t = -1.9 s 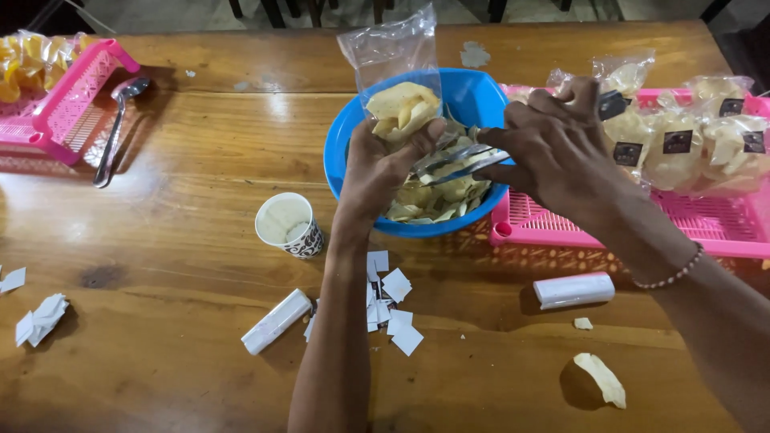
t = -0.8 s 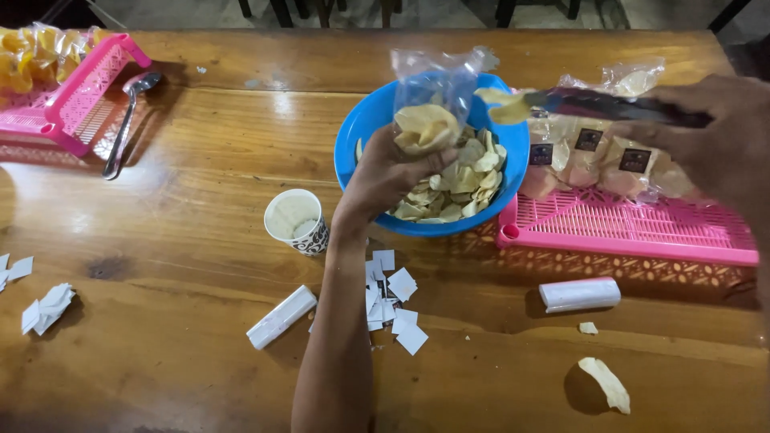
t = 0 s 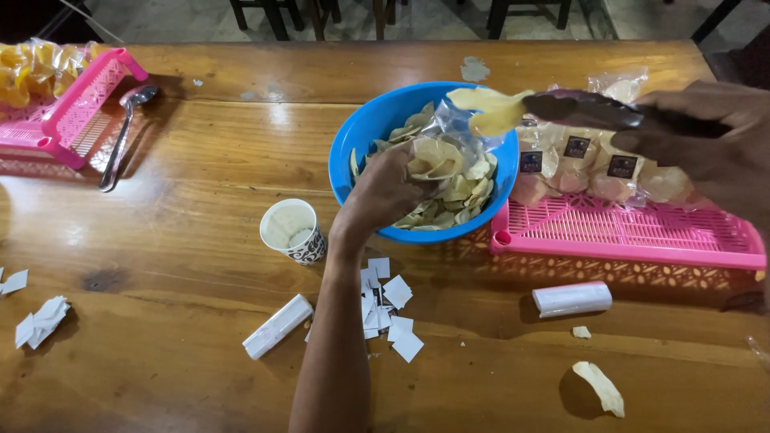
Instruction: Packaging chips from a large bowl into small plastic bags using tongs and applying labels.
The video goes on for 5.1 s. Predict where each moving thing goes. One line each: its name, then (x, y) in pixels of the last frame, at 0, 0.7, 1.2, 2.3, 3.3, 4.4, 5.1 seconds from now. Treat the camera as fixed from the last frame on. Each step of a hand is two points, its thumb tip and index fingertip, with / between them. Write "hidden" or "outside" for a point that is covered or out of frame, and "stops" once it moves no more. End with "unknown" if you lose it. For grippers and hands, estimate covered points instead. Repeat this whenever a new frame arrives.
metal tongs: (614, 114) (606, 113) (598, 128) (578, 148) (570, 171) (581, 184) (584, 189)
clear plastic bag of chips: (445, 147) (442, 147) (454, 161) (455, 172) (466, 179) (464, 178) (461, 190)
large pale yellow chips: (490, 109) (487, 112) (476, 146) (462, 167) hidden hidden hidden
left hand: (448, 189)/(446, 165) (453, 177)/(447, 163) (453, 190)/(443, 184) (456, 193)/(444, 170) (464, 172)/(446, 160) (442, 165)/(454, 156) (433, 165)/(445, 160)
right hand: (622, 140)/(625, 149) (605, 129)/(609, 123) (607, 142)/(614, 107) (599, 175)/(602, 131) (566, 193)/(587, 148) (581, 207)/(600, 165) (592, 216)/(601, 163)

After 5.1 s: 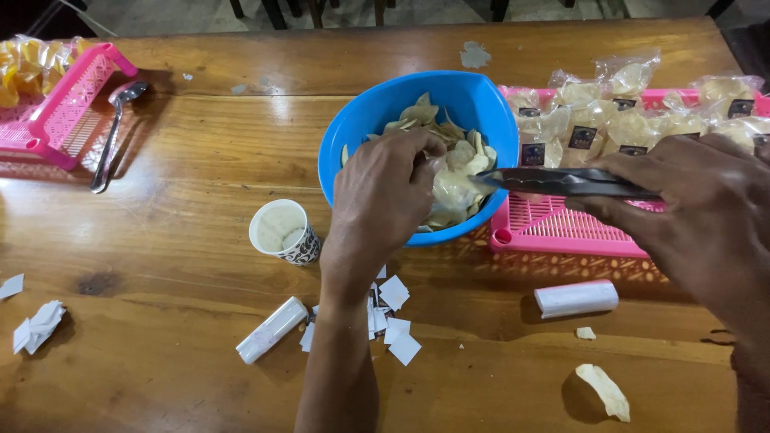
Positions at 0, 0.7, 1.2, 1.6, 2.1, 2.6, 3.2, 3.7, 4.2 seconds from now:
metal tongs: (590, 183) (592, 189) (601, 188) (601, 177) (590, 174) (563, 167) (547, 111) (578, 62) (577, 68)
clear plastic bag of chips: (457, 188) (458, 183) (461, 181) (473, 179) (480, 200) (461, 193) (473, 176) (500, 129) (447, 90)
left hand: (427, 162)/(440, 156) (410, 187)/(416, 198) (437, 150)/(434, 166) (462, 150)/(448, 165) (477, 163)/(466, 178) (467, 145)/(460, 166) (468, 127)/(458, 147) (484, 195)/(449, 77) (462, 145)/(439, 87)
right hand: (598, 211)/(608, 154) (594, 214)/(612, 168) (608, 209)/(618, 166) (610, 196)/(624, 150) (589, 188)/(593, 148) (553, 215)/(563, 137) (507, 170)/(528, 193) (515, 92)/(529, 123) (565, 65)/(527, 98)

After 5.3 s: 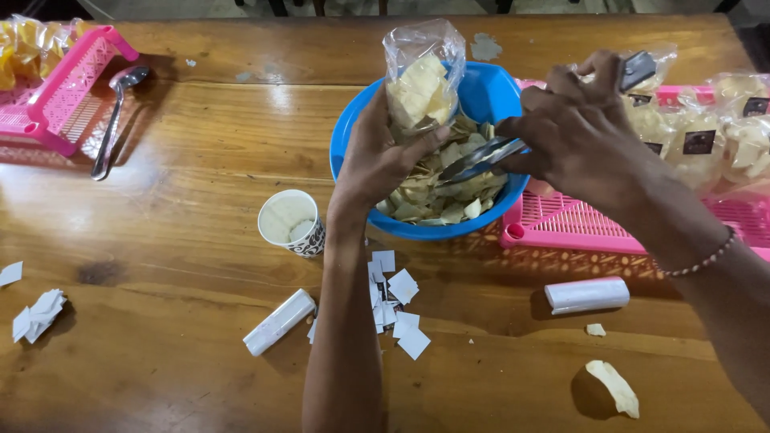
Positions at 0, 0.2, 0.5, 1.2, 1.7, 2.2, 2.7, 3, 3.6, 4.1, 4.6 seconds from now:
metal tongs: (505, 149) (516, 155) (569, 138) (598, 74) (624, 62) (601, 121) (549, 118) (537, 131) (494, 163) (492, 163) (582, 144)
clear plastic bag of chips: (423, 82) (424, 83) (426, 89) (455, 99) (447, 82) (415, 72) (429, 80) (420, 77) (424, 76) (419, 75) (422, 86)
left hand: (451, 129)/(427, 85) (449, 131)/(426, 86) (450, 137)/(428, 90) (477, 139)/(454, 87) (481, 130)/(468, 90) (452, 123)/(435, 80) (459, 127)/(440, 87) (453, 124)/(434, 85) (455, 122)/(438, 87) (450, 120)/(435, 88) (441, 128)/(415, 92)
right hand: (505, 171)/(502, 139) (516, 172)/(522, 160) (578, 155)/(573, 130) (584, 100)/(613, 68) (588, 85)/(613, 59) (582, 160)/(607, 108) (531, 119)/(546, 120) (532, 123)/(534, 128) (488, 169)/(491, 151) (496, 165)/(501, 154) (588, 161)/(601, 130)

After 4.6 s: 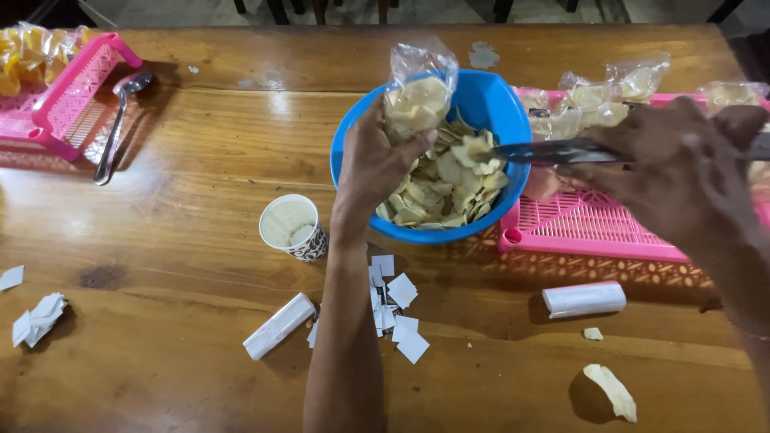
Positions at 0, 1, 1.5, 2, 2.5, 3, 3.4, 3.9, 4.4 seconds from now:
metal tongs: (577, 150) (603, 91) (567, 118) (578, 135) (493, 164) (484, 168) (514, 150) (534, 137) (505, 160)
clear plastic bag of chips: (420, 94) (460, 112) (437, 94) (403, 76) (436, 79) (438, 82) (433, 79) (433, 81) (445, 82)
left hand: (439, 135)/(413, 99) (480, 154)/(466, 109) (460, 146)/(453, 108) (441, 121)/(412, 78) (468, 123)/(454, 85) (466, 124)/(452, 84) (464, 120)/(450, 86) (462, 121)/(446, 85) (472, 123)/(456, 86)
right hand: (583, 167)/(596, 137) (587, 118)/(616, 68) (530, 159)/(593, 141) (555, 173)/(588, 126) (535, 168)/(511, 159) (475, 187)/(503, 163) (503, 166)/(514, 139) (508, 157)/(548, 130) (494, 186)/(518, 151)

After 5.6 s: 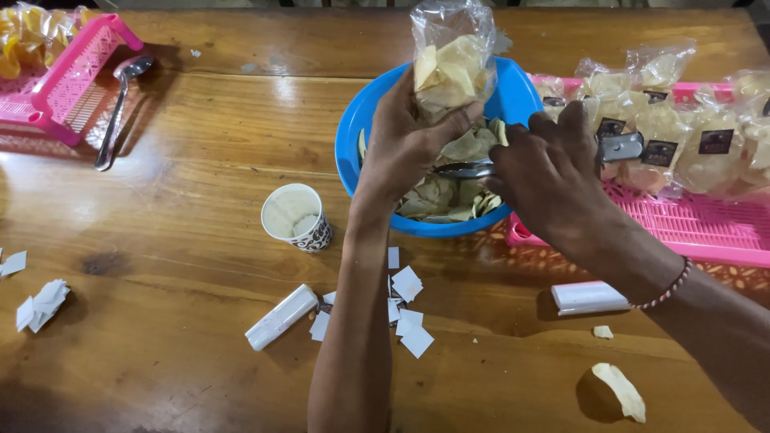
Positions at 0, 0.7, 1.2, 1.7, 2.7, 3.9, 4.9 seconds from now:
metal tongs: (487, 168) (567, 151) (659, 35) (595, 59) (615, 45) (629, 48) (553, 128)
clear plastic bag of chips: (452, 66) (430, 64) (468, 93) (476, 100) (485, 111) (503, 106) (403, 51)
left hand: (482, 109)/(465, 70) (459, 107)/(440, 72) (482, 130)/(475, 96) (499, 137)/(487, 97) (496, 149)/(487, 103) (506, 140)/(513, 108) (428, 75)/(409, 35)
right hand: (487, 178)/(498, 167) (550, 170)/(578, 163) (643, 64)/(674, 83) (581, 85)/(604, 63) (542, 100)/(543, 116) (553, 70)/(554, 91) (551, 161)/(577, 152)

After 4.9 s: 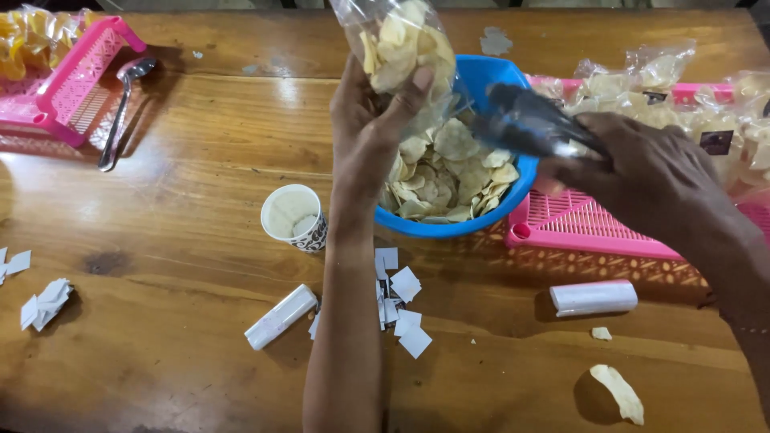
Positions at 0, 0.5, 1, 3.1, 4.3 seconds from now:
metal tongs: (553, 130) (493, 154) (471, 158) (653, 90) (588, 160)
clear plastic bag of chips: (403, 54) (435, 56) (434, 59) (479, 117) (451, 74)
left hand: (428, 78)/(410, 38) (461, 84)/(438, 52) (458, 86)/(438, 53) (488, 151)/(482, 107) (464, 111)/(468, 75)
right hand: (552, 163)/(578, 154) (483, 161)/(494, 141) (489, 120)/(480, 144) (682, 115)/(660, 95) (575, 210)/(613, 161)

